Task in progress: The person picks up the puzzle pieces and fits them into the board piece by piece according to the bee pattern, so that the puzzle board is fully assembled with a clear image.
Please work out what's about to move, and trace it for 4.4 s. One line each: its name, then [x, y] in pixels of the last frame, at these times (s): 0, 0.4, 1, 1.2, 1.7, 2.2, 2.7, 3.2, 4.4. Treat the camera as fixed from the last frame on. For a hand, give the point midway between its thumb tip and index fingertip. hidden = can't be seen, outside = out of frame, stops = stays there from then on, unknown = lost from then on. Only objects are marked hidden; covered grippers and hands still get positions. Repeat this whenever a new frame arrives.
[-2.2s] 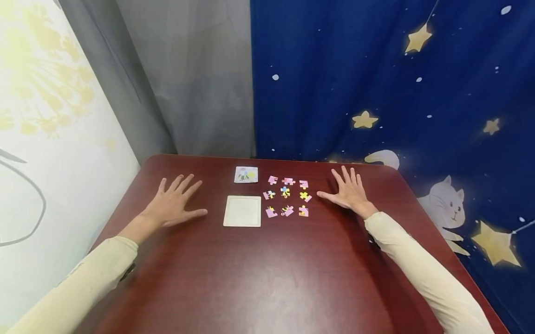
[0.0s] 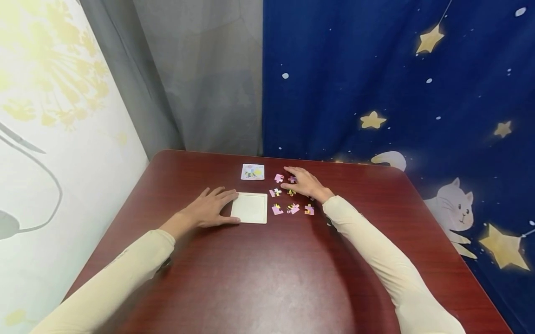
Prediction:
pink corner puzzle piece: [278, 177] [278, 177] [278, 177] [277, 179] [276, 178] [275, 178] [269, 184] [256, 190] [238, 196]
right hand: [278, 177] [275, 178] [274, 178] [274, 179] [273, 178] [272, 179] [266, 183] [253, 189] [234, 196]

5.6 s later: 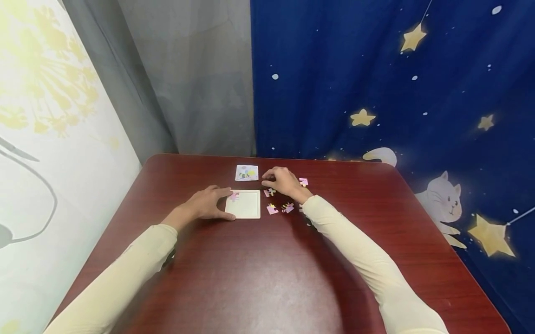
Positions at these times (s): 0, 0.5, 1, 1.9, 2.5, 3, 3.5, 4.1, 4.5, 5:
pink edge puzzle piece with red patch: hidden hidden hidden [286, 177] [276, 182] [264, 188] [249, 192] [243, 193] stops
right hand: [258, 181] [276, 176] unknown

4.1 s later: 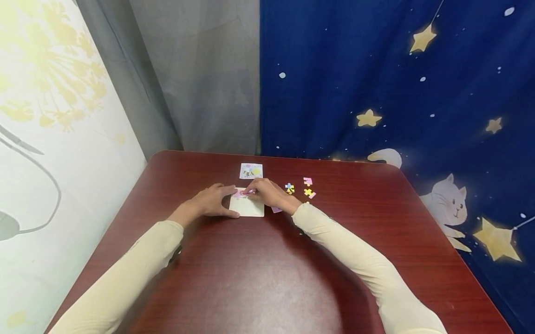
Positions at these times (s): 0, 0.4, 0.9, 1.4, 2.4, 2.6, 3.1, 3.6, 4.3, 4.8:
right hand: [241, 195] [240, 195] [240, 196] [241, 194] [270, 184] [278, 181] [297, 179] [305, 179] [303, 180] [299, 180]

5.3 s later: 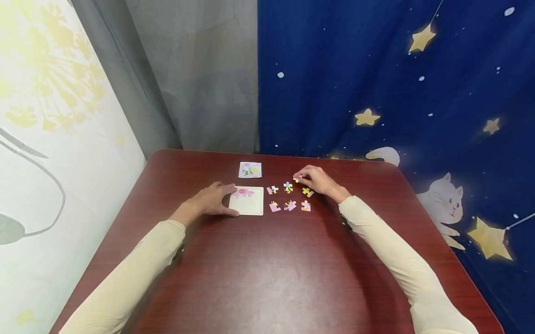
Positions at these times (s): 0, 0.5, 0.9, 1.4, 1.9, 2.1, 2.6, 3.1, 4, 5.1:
pink corner puzzle piece with yellow tab: [298, 178] [288, 179] [277, 184] [264, 189] [257, 192] stops
right hand: [291, 178] [281, 181] [272, 187] [259, 191] [252, 194] [251, 194] [250, 194] [250, 193] [250, 193] [261, 187]

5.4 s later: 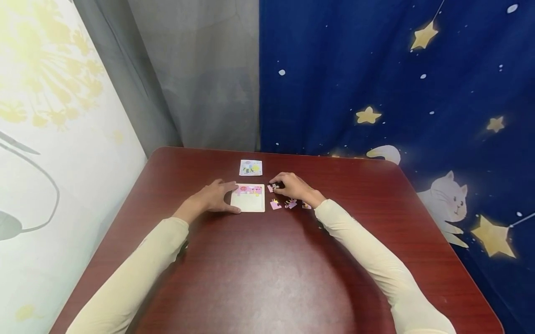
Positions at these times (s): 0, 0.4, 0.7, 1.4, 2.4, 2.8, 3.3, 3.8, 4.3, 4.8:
pink and white edge puzzle piece: [273, 187] [272, 188] [272, 188] [266, 188] [241, 196] stops
right hand: [266, 187] [267, 188] [266, 188] [260, 189] [238, 196] [233, 199] [232, 200] [231, 199] [233, 198] [243, 193]

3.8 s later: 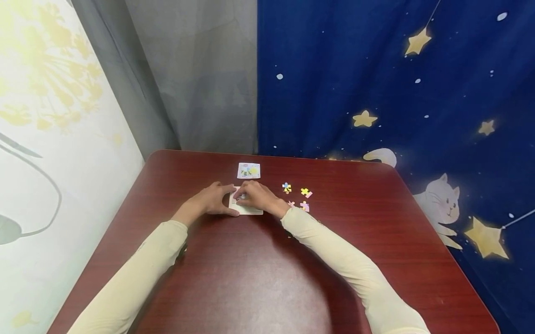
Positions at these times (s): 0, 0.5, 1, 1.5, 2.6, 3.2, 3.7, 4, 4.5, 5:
blue and yellow bee puzzle piece: [287, 187] [287, 187] [287, 187] hidden [288, 189] [289, 189] [282, 189] [274, 192] [260, 193] [249, 197]
right hand: [230, 201] [231, 200] [242, 195] [254, 191] [280, 191] [282, 190] [275, 191] [267, 193] [254, 195] [244, 198]

